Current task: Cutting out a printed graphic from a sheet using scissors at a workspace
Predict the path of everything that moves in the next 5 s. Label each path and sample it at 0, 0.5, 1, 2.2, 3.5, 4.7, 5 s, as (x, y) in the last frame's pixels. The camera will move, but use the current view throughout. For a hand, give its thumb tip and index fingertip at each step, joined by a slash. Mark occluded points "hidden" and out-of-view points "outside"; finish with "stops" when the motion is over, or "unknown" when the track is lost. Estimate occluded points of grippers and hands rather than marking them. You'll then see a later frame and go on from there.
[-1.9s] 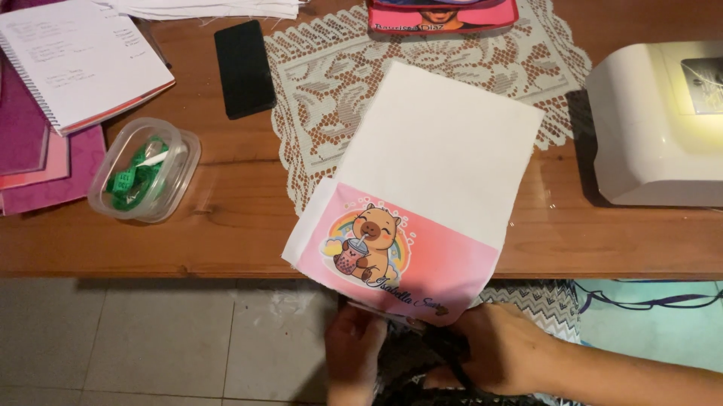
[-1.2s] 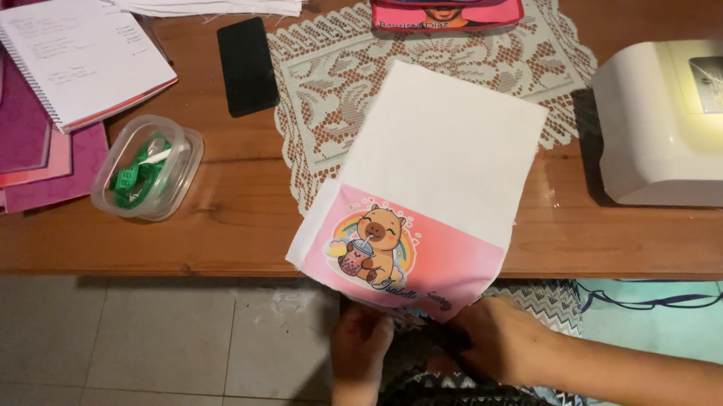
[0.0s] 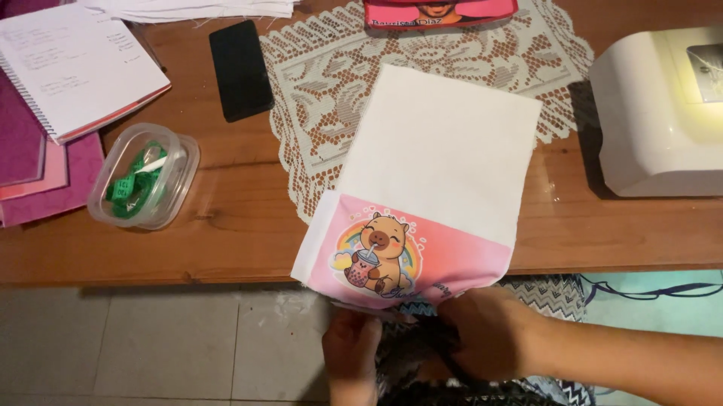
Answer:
white and pink capybara-print sheet: (423, 195) (422, 196) (423, 197) (424, 199) (430, 202) (436, 203) (436, 205)
black-handled scissors: (411, 321) (410, 322) (400, 322) (396, 323) (394, 325) stops
left hand: (372, 322)/(376, 314) (353, 316)/(360, 302) (360, 313)/(360, 302) (344, 312)/(346, 295) (337, 314)/(338, 307) (358, 303)/(359, 298) (358, 310)/(358, 302)
right hand: (433, 349)/(439, 326) (426, 363)/(427, 301) (425, 348)/(444, 323) (408, 366)/(447, 339) (407, 368)/(438, 334) (398, 377)/(395, 309) (397, 379)/(417, 328)

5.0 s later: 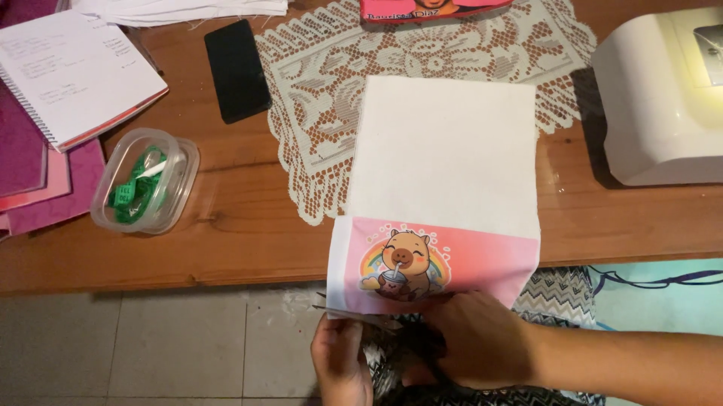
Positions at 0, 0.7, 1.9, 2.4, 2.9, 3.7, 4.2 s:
white and pink capybara-print sheet: (441, 202) (441, 204) (438, 188) (424, 173) (428, 170) stops
black-handled scissors: (395, 326) (388, 326) (407, 130) (421, 160) (559, 331) (492, 324) (507, 337)
left hand: (364, 311)/(364, 303) (369, 325)/(368, 316) (400, 304)/(412, 300) (437, 295)/(441, 311) (447, 301)/(457, 292) (450, 313)/(440, 319) (462, 316)/(458, 323)
right hand: (406, 379)/(424, 327) (400, 369)/(415, 329) (440, 162)/(454, 127) (469, 175)/(478, 164) (594, 397)/(628, 357) (508, 378)/(518, 351) (511, 385)/(540, 367)

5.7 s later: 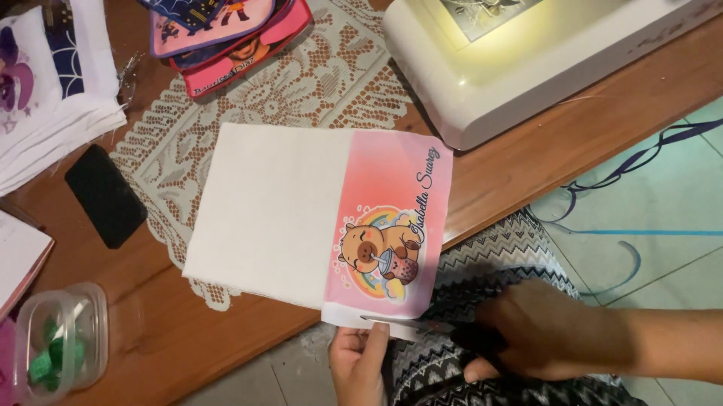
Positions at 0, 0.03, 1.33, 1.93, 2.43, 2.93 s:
white and pink capybara-print sheet: (321, 223) (322, 223) (331, 227) (337, 231) stops
black-handled scissors: (432, 329) (432, 330) (430, 328) (429, 327) (419, 326) (414, 326)
left hand: (384, 322)/(380, 311) (384, 321)/(381, 312) (386, 326)/(380, 313) (379, 327)/(380, 317) (385, 330)/(386, 322) (367, 323)/(365, 303)
right hand: (464, 377)/(492, 337) (464, 378)/(491, 338) (456, 366)/(494, 334) (459, 367)/(491, 334) (469, 342)/(471, 330) (445, 377)/(481, 329)

